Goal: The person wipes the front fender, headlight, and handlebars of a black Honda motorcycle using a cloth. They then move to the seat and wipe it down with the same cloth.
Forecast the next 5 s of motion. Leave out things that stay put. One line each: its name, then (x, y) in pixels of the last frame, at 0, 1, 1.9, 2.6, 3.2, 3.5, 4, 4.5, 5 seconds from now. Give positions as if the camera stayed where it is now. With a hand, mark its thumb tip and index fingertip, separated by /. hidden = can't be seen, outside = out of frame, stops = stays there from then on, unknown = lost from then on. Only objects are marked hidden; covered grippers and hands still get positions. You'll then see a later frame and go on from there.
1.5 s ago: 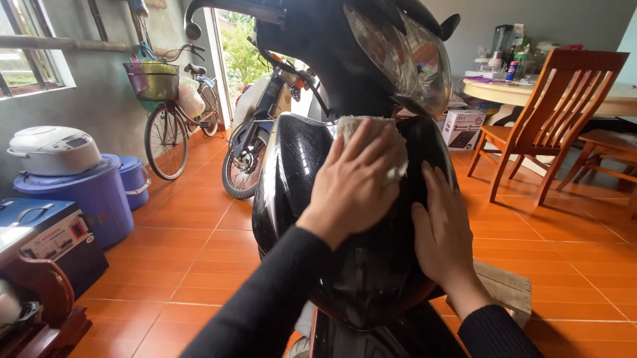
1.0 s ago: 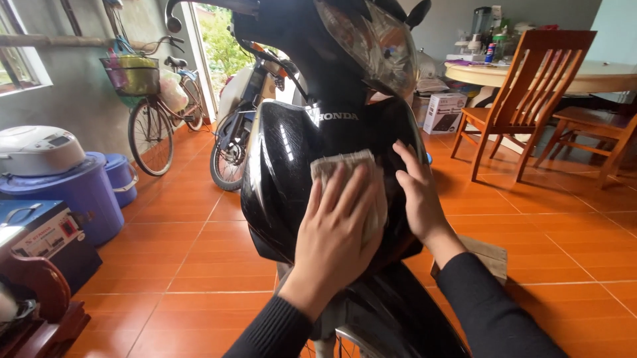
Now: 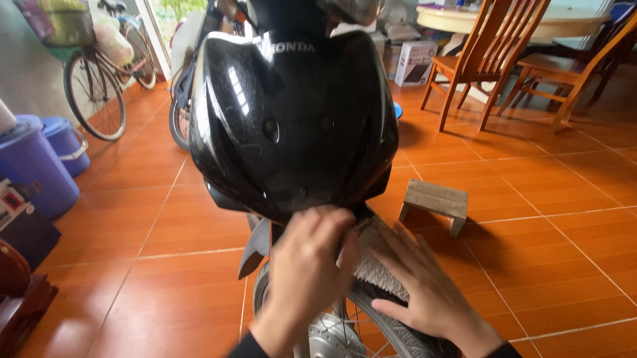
grey-white cleaning cloth: (380, 264) (393, 260) (378, 232) (395, 268) (362, 244) (424, 330) (378, 288) (391, 275) (421, 303)
left hand: (348, 232)/(350, 217) (297, 142)/(283, 120) (295, 144)/(287, 117) (296, 146)/(289, 114) (294, 147)/(283, 122) (292, 146)/(285, 121) (293, 145)/(285, 120) (289, 148)/(287, 115) (290, 148)/(288, 115)
right hand: (373, 304)/(368, 245) (397, 280)/(396, 239) (383, 247)/(382, 213) (407, 288)/(402, 245) (369, 261)/(359, 228) outside/(410, 328) (395, 315)/(370, 276) (403, 299)/(397, 260) (431, 323)/(427, 280)

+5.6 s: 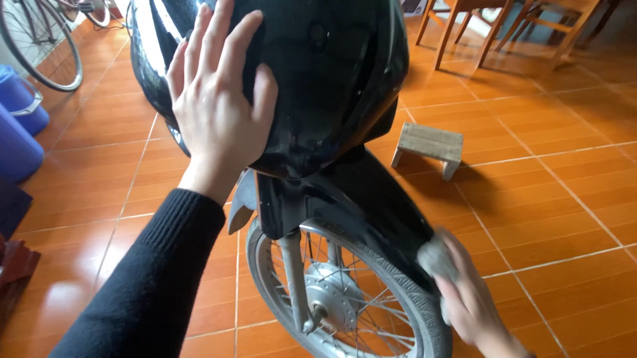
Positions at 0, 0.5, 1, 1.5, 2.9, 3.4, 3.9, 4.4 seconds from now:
grey-white cleaning cloth: (438, 263) (396, 229) (389, 214) (394, 215) (359, 158) (334, 193) (344, 196) (348, 193)
right hand: (440, 271)/(443, 234) (405, 244)/(406, 200) (393, 227)/(399, 183) (400, 233)/(403, 190) (357, 157)/(351, 160) (311, 207)/(301, 183) (330, 209)/(318, 175) (340, 206)/(333, 165)

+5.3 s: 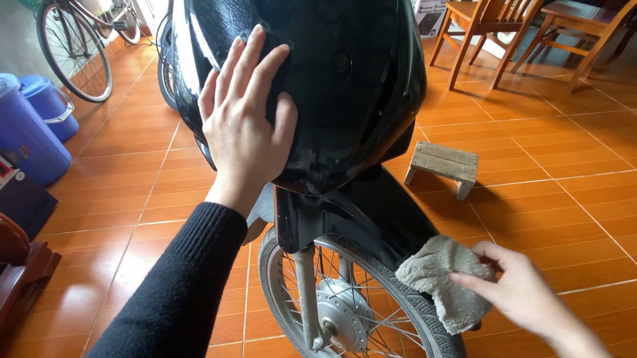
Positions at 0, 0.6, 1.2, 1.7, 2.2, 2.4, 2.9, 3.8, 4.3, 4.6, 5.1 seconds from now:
grey-white cleaning cloth: (445, 280) (411, 227) (430, 249) (434, 249) (445, 242) (400, 185) (407, 222) (379, 193) (370, 192) (423, 255) (430, 253)
right hand: (452, 278)/(458, 270) (410, 268)/(419, 240) (428, 268)/(436, 225) (428, 258)/(431, 215) (436, 251)/(434, 220) (397, 193)/(393, 168) (406, 232)/(407, 194) (358, 195)/(368, 182) (339, 201)/(352, 187) (413, 279)/(422, 234) (424, 273)/(436, 230)

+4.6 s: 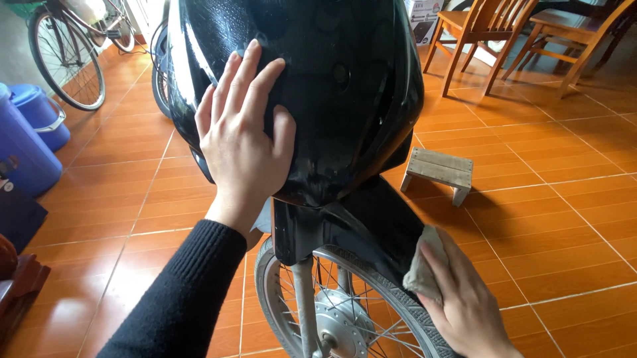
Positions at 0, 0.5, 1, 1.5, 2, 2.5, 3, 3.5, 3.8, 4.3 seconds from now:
grey-white cleaning cloth: (425, 266) (432, 264) (444, 263) (407, 255) (399, 253) (400, 241) (406, 235) (417, 239) (385, 194) (499, 79)
right hand: (416, 290)/(424, 245) (427, 284)/(438, 240) (435, 282)/(443, 235) (402, 278)/(403, 237) (388, 288)/(387, 239) (392, 257)/(396, 216) (397, 252)/(405, 208) (407, 252)/(418, 207) (383, 200)/(383, 168) (499, 58)/(492, 28)

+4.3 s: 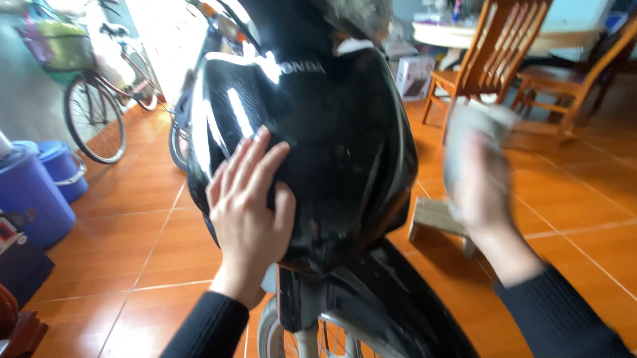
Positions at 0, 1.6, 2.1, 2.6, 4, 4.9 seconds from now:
grey-white cleaning cloth: (476, 149) (337, 111) (342, 110) (343, 113) (239, 113) (232, 113)
left hand: (282, 188)/(286, 147) (318, 116)/(323, 82) (316, 116)/(323, 85) (315, 120)/(324, 89) (283, 134)/(249, 100) (275, 135)/(247, 103)
right hand: (473, 134)/(465, 106) (383, 92)/(384, 16) unknown

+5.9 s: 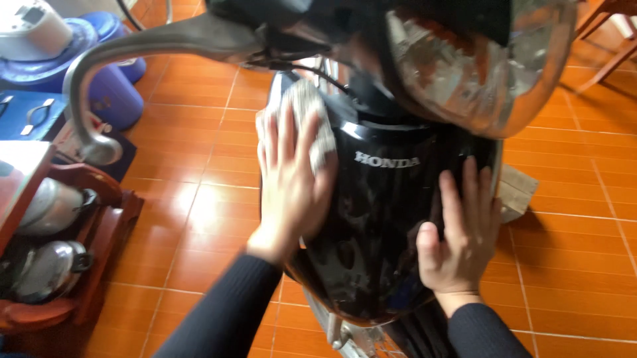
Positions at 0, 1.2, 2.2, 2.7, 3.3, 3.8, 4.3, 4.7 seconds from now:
grey-white cleaning cloth: (297, 127) (374, 269) (297, 267) (316, 288) (313, 199) (353, 248) (412, 239) (419, 266)
left hand: (332, 181)/(320, 130) (393, 302)/(410, 260) (329, 287)/(301, 243) (348, 305)/(317, 269) (353, 244)/(330, 197) (371, 295)/(382, 251) (423, 286)/(448, 248) (439, 314)/(457, 276)
right hand: (425, 227)/(444, 177) (443, 222)/(456, 176) (436, 224)/(456, 177) (435, 222)/(454, 176) (438, 224)/(454, 178) (437, 223)/(454, 176) (475, 214)/(471, 172) (458, 284)/(463, 239)

